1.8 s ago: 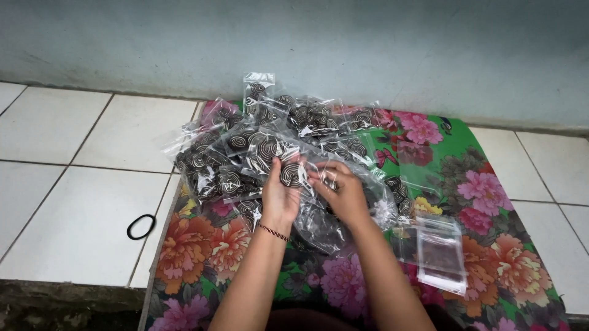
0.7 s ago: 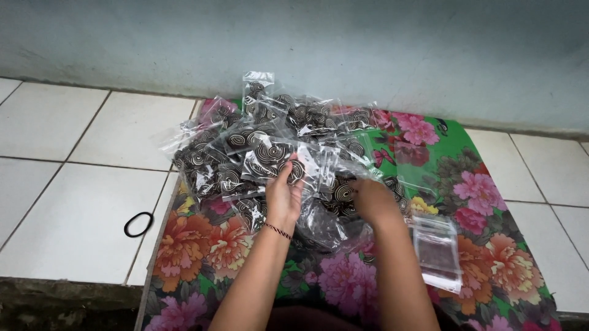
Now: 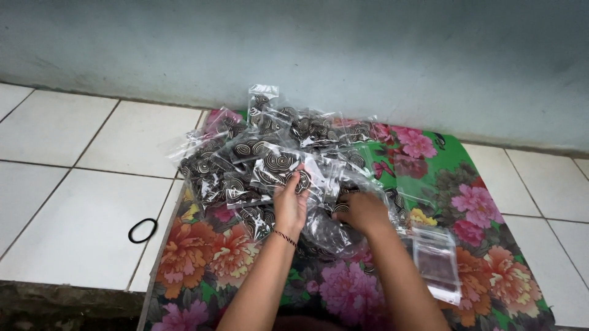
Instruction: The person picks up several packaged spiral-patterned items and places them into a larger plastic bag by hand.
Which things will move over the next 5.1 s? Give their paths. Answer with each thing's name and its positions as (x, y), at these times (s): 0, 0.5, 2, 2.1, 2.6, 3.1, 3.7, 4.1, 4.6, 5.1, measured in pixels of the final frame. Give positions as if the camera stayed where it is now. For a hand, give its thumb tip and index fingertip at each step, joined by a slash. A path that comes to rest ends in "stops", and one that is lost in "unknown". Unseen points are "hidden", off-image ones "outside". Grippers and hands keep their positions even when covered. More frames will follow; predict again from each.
small clear zip pouch: (294, 171) (298, 175) (295, 174) (294, 173) (294, 173) (294, 173) (305, 176) stops
brown and cream spiral disc: hidden (349, 200) (354, 187) (358, 183) (344, 191) (348, 188) (335, 183) (331, 180) (329, 188) (326, 188)
left hand: (296, 173)/(292, 174) (299, 173)/(295, 173) (297, 178)/(297, 174) (296, 177)/(296, 174) (296, 179)/(296, 175) (297, 176)/(299, 172) (304, 175)/(299, 177) (303, 175)/(297, 178) (309, 174)/(300, 180) (308, 171)/(298, 180)
right hand: (333, 217)/(340, 202) (349, 198)/(361, 209) (357, 195)/(356, 190) (369, 190)/(369, 182) (359, 196)/(354, 191) (363, 193)/(358, 187) (346, 193)/(353, 182) (333, 199)/(346, 179) (339, 198)/(345, 186) (331, 198)/(334, 183)

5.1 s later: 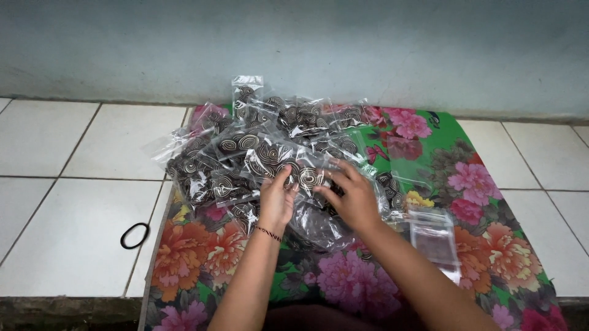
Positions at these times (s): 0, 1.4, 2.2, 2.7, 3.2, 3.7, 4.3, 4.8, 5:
brown and cream spiral disc: (310, 178) (305, 164) (298, 160) stops
left hand: (291, 163)/(281, 172) (295, 165)/(286, 177) (298, 168)/(288, 181) (295, 166)/(287, 175) (294, 170)/(288, 178) (300, 171)/(298, 178) (289, 171)/(287, 177) (290, 168)/(285, 175) (286, 172)/(286, 180)
right hand: (316, 189)/(319, 173) (320, 184)/(319, 158) (321, 187)/(317, 175) (321, 184)/(312, 172) (321, 186)/(306, 167) (322, 187)/(304, 167) (320, 189)/(307, 174) (319, 190)/(308, 175) (321, 189)/(319, 178)

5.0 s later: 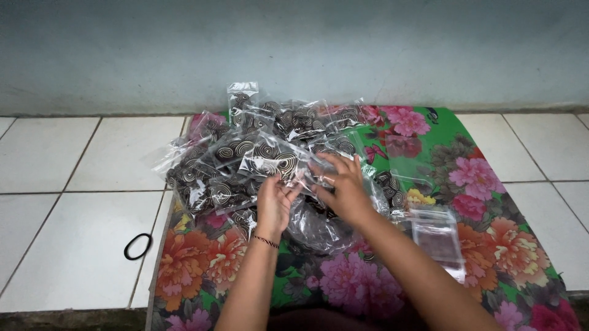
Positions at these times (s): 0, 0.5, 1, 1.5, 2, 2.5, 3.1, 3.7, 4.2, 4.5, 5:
small clear zip pouch: (283, 162) (284, 163) (265, 162) (270, 163) (269, 160) (274, 158) (277, 159) (274, 160) (277, 162) (261, 164) (267, 164)
brown and cream spiral disc: (285, 165) (287, 162) (259, 161) (263, 160) (262, 157) (272, 155) (275, 155) (271, 154) (275, 156) hidden hidden
brown and cream spiral disc: hidden hidden hidden hidden (328, 173) (307, 175) (297, 171) (290, 171) (286, 177) (271, 174) (274, 176)
left hand: (278, 175)/(278, 183) (284, 179)/(279, 178) (262, 173)/(258, 180) (263, 172)/(260, 181) (261, 170)/(260, 173) (268, 169)/(266, 167) (270, 171)/(267, 167) (268, 172)/(265, 170) (276, 171)/(272, 170) (261, 170)/(256, 174) (266, 171)/(261, 175)
right hand: (312, 190)/(310, 180) (314, 192)/(311, 169) (327, 192)/(320, 190) (323, 197)/(320, 183) (338, 175)/(338, 174) (321, 181)/(325, 171) (316, 178)/(316, 169) (311, 182)/(313, 163) (311, 187)/(301, 172) (345, 167)/(336, 162) (355, 201)/(355, 207)

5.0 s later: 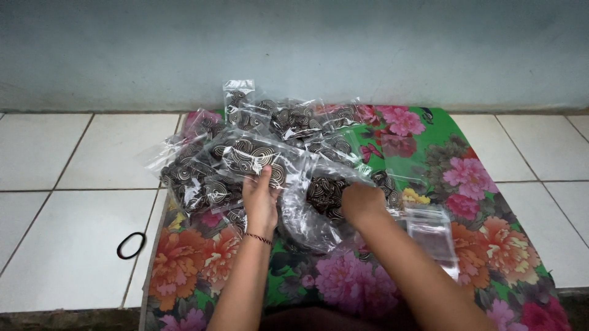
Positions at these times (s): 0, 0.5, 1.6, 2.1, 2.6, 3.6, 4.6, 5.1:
small clear zip pouch: (267, 163) (264, 163) (279, 165) (280, 164) (289, 167) (263, 164) (278, 165) (273, 163)
brown and cream spiral disc: (274, 175) (271, 174) (289, 178) (291, 177) (299, 179) hidden hidden hidden
brown and cream spiral disc: hidden (327, 183) (308, 164) (308, 161) (311, 164) (282, 155) hidden hidden
left hand: (266, 169)/(260, 173) (265, 167)/(259, 177) (285, 173)/(277, 176) (285, 182)/(278, 181) (292, 187)/(288, 185) (272, 163)/(264, 174) (279, 166)/(272, 175) (294, 176)/(290, 174)
right hand: (354, 200)/(354, 206) (333, 184)/(332, 175) (314, 180)/(323, 168) (313, 181)/(323, 163) (321, 173)/(326, 167) (313, 200)/(314, 189) (318, 172)/(325, 164) (317, 178)/(317, 152)

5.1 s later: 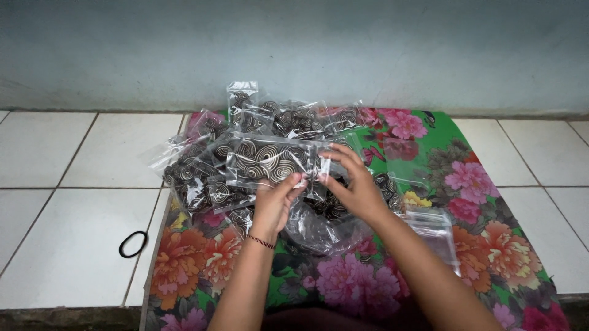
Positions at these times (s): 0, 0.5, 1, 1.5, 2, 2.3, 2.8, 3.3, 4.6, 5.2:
small clear zip pouch: (278, 164) (281, 160) (286, 164) (286, 162) (264, 165) (268, 165) (269, 165) (280, 167) (299, 204) (287, 202)
left hand: (298, 176)/(294, 174) (296, 173)/(292, 175) (297, 174)/(294, 174) (304, 178)/(302, 175) (288, 172)/(282, 175) (292, 175)/(284, 175) (287, 170)/(282, 178) (308, 186)/(301, 184) (303, 199)/(299, 174) (289, 181)/(283, 167)
right hand: (321, 178)/(321, 153) (330, 172)/(335, 161) (331, 172)/(325, 165) (325, 180)/(313, 163) (319, 191)/(328, 197) (327, 205)/(333, 197) (324, 190)/(320, 185) (326, 172)/(328, 160) (329, 176)/(328, 181) (324, 179)/(324, 174)

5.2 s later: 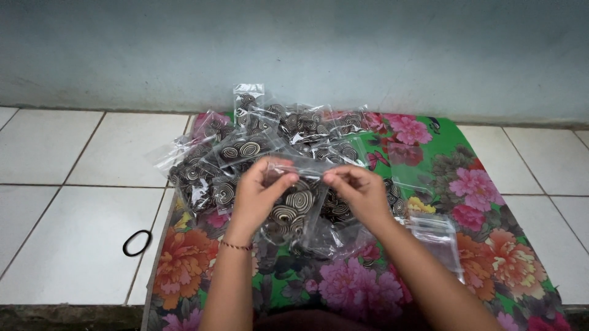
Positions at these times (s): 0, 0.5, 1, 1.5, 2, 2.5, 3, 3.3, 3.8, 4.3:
small clear zip pouch: (293, 204) (319, 185) (323, 182) (330, 187) (329, 177) (330, 158) (323, 156) stops
left hand: (296, 183)/(290, 169) (314, 184)/(310, 171) (321, 177)/(318, 166) (313, 189)/(316, 178) (303, 188)/(307, 180) (307, 183)/(312, 179) (295, 189)/(305, 184) (310, 188)/(293, 175) (313, 190)/(287, 179) (322, 195)/(314, 188)
right hand: (330, 182)/(330, 177) (344, 173)/(349, 168) (351, 172)/(352, 167) (356, 187)/(356, 183) (356, 187)/(355, 182) (355, 189)/(355, 184) (351, 197)/(343, 185) (338, 191)/(335, 184) (334, 194)/(333, 194) (333, 199)/(332, 194)

